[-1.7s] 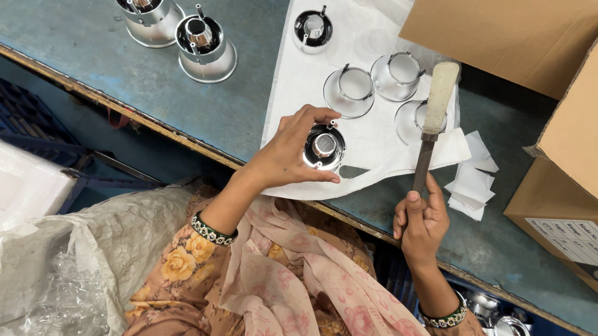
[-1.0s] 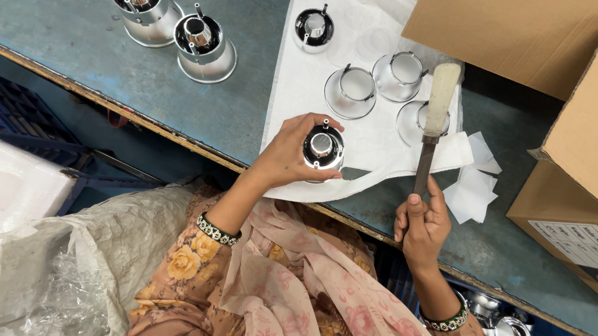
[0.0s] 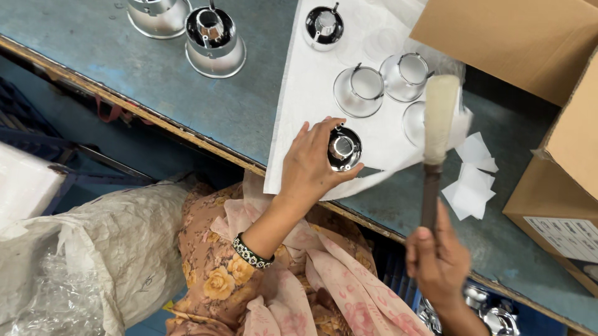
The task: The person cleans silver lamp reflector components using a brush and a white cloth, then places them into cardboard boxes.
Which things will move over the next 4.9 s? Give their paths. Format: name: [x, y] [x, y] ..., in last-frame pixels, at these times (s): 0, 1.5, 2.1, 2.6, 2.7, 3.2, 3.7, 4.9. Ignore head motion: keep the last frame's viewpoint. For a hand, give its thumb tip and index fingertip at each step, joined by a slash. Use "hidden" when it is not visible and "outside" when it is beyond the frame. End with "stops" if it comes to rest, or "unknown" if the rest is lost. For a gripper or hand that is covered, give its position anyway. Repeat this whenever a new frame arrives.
metal file with cream handle: [434, 163] [416, 150] [399, 135] [426, 137] [431, 137] [491, 117] [464, 135] [451, 133]
assembled silver lamp reflector: [342, 149] [335, 148] [246, 97] [244, 52] [229, 44] stops
silver cone housing: [418, 124] [418, 124] [418, 124] [418, 124] [418, 124] [418, 124] [429, 111] [317, 143]
white cloth bag: [364, 103] [364, 103] [364, 103] [364, 103] [364, 103] [385, 95] [372, 89] [372, 89]
left hand: [361, 166]/[340, 121] [344, 175]/[316, 102] [273, 114]/[229, 71] [284, 61]/[239, 20] [333, 100]/[316, 65] [393, 231]/[408, 212] [431, 133]/[439, 81] [315, 45]/outside
right hand: [416, 230]/[428, 197] [415, 217]/[427, 180] [400, 199]/[406, 170] [413, 196]/[421, 169] [415, 196]/[424, 169] [463, 189]/[471, 155] [444, 173]/[448, 150] [433, 176]/[437, 153]

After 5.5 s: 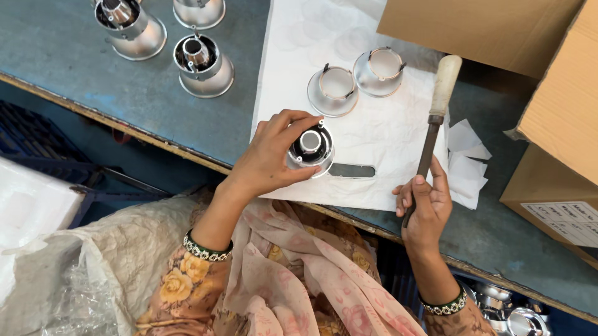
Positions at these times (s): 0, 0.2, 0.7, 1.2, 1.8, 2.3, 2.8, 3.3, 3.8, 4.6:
metal file with cream handle: [433, 132] [431, 134] [429, 133] [426, 133] [397, 134] [401, 165] [363, 170] [395, 146] [418, 129] [418, 129]
chrome reflector insert: [309, 143] [307, 146] [301, 145] [299, 136] [304, 148] [306, 157] [305, 157] [303, 153] [354, 169] [354, 169]
silver cone housing: [313, 162] [312, 165] [311, 163] [310, 158] [313, 163] [306, 163] [305, 164] [300, 169] [330, 178] [330, 178]
white cloth bag: [348, 105] [348, 105] [348, 105] [348, 105] [348, 105] [348, 105] [348, 105] [348, 105] [348, 105] [332, 98]
bunch of white paper pieces: [466, 165] [466, 165] [466, 165] [466, 165] [466, 165] [466, 165] [466, 165] [466, 165] [466, 165] [457, 176]
left hand: [317, 173]/[319, 119] [317, 173]/[320, 120] [329, 172]/[313, 115] [329, 169]/[315, 124] [334, 173]/[318, 120] [332, 181]/[294, 114] [333, 182]/[297, 118] [322, 177]/[291, 120] [321, 165]/[296, 123] [345, 114]/[325, 85]
right hand: [419, 177]/[423, 153] [417, 177]/[423, 153] [414, 178]/[421, 154] [413, 180]/[421, 157] [400, 188]/[410, 160] [418, 223]/[424, 191] [387, 225]/[387, 189] [408, 197]/[416, 167] [477, 155]/[490, 136] [463, 183]/[474, 167]

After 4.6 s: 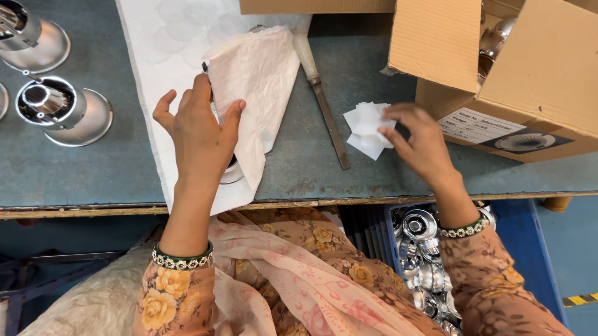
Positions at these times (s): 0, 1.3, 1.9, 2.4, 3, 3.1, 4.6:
metal file with cream handle: [320, 95] [320, 95] [320, 95] [349, 104] [384, 114] [367, 109] [375, 198]
white cloth bag: [220, 93] [234, 107] [241, 105] [246, 108] [259, 117] [261, 119] [254, 122]
bunch of white paper pieces: [370, 129] [330, 118] [302, 136] [297, 128] [313, 143] [317, 146] [321, 148]
left hand: [243, 104]/[210, 81] [332, 189]/[330, 175] [324, 187]/[322, 170] [322, 169]/[308, 136] [344, 171]/[348, 169] [356, 188]/[356, 180] [307, 174]/[311, 153]
right hand: [379, 133]/[384, 115] [334, 116]/[335, 92] [342, 82]/[338, 73] [334, 132]/[343, 112] [407, 154]/[394, 139] [391, 151]/[382, 134] [405, 217]/[401, 201]

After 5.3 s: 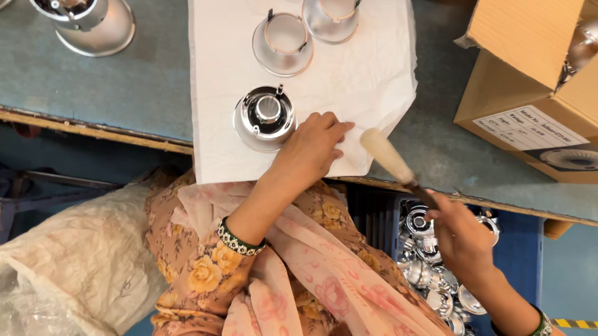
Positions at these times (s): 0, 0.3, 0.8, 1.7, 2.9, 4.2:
metal file with cream handle: [413, 187] [400, 186] [398, 187] [433, 156] [403, 77] outside
bunch of white paper pieces: [364, 112] [370, 111] [368, 118] [362, 126] [379, 135] [386, 77]
left hand: [339, 156]/[351, 128] [337, 156]/[351, 128] [337, 158]/[351, 127] [349, 143]/[346, 141] [366, 165]/[379, 140] [244, 30]/outside
right hand: [438, 213]/[431, 194] [432, 220]/[421, 191] [429, 218]/[419, 190] [438, 190]/[439, 169] [436, 113]/[435, 92] [425, 125]/[435, 110]

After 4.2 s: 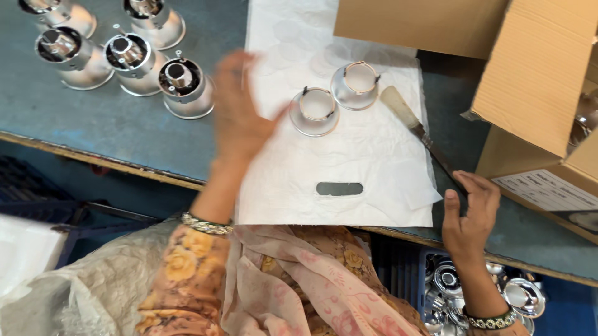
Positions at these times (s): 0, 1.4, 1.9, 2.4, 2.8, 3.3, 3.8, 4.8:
silver cone housing: [314, 111] [305, 155] [300, 152] stops
open cardboard box: [419, 24] hidden outside outside outside outside outside outside
chrome reflector insert: hidden hidden hidden hidden hidden hidden outside [386, 44]
chrome reflector insert: hidden hidden hidden hidden hidden hidden outside [412, 58]
left hand: [289, 105]/[249, 56] [294, 132]/[280, 117] [299, 137]/[287, 120] [304, 142]/[292, 126] [308, 143]/[294, 126] [310, 145]/[295, 127] [309, 143]/[293, 128] [320, 157]/[299, 123]

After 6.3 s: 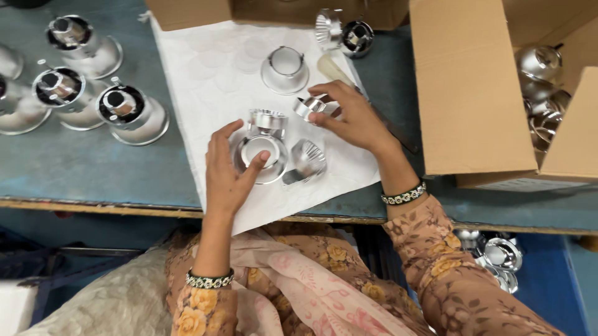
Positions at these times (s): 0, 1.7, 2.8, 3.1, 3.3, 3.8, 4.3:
silver cone housing: [261, 157] [293, 170] [280, 173] [283, 182] [283, 185] [292, 181] [287, 184]
chrome reflector insert: [268, 123] hidden [247, 176] [270, 171] [272, 175] [281, 172] [278, 175]
chrome reflector insert: [309, 108] [318, 123] stops
chrome reflector insert: [308, 159] [398, 146] [355, 109] stops
left hand: [269, 153]/[238, 125] [269, 149]/[235, 129] [267, 192]/[234, 150] [294, 186]/[258, 138] [300, 194]/[261, 142] [307, 194]/[267, 143] [303, 195]/[271, 150]
right hand: [311, 119]/[312, 93] [363, 170]/[381, 138] [289, 202]/[275, 142] [293, 207]/[276, 144] [293, 210]/[278, 142] [294, 209]/[281, 140] [295, 205]/[280, 137]

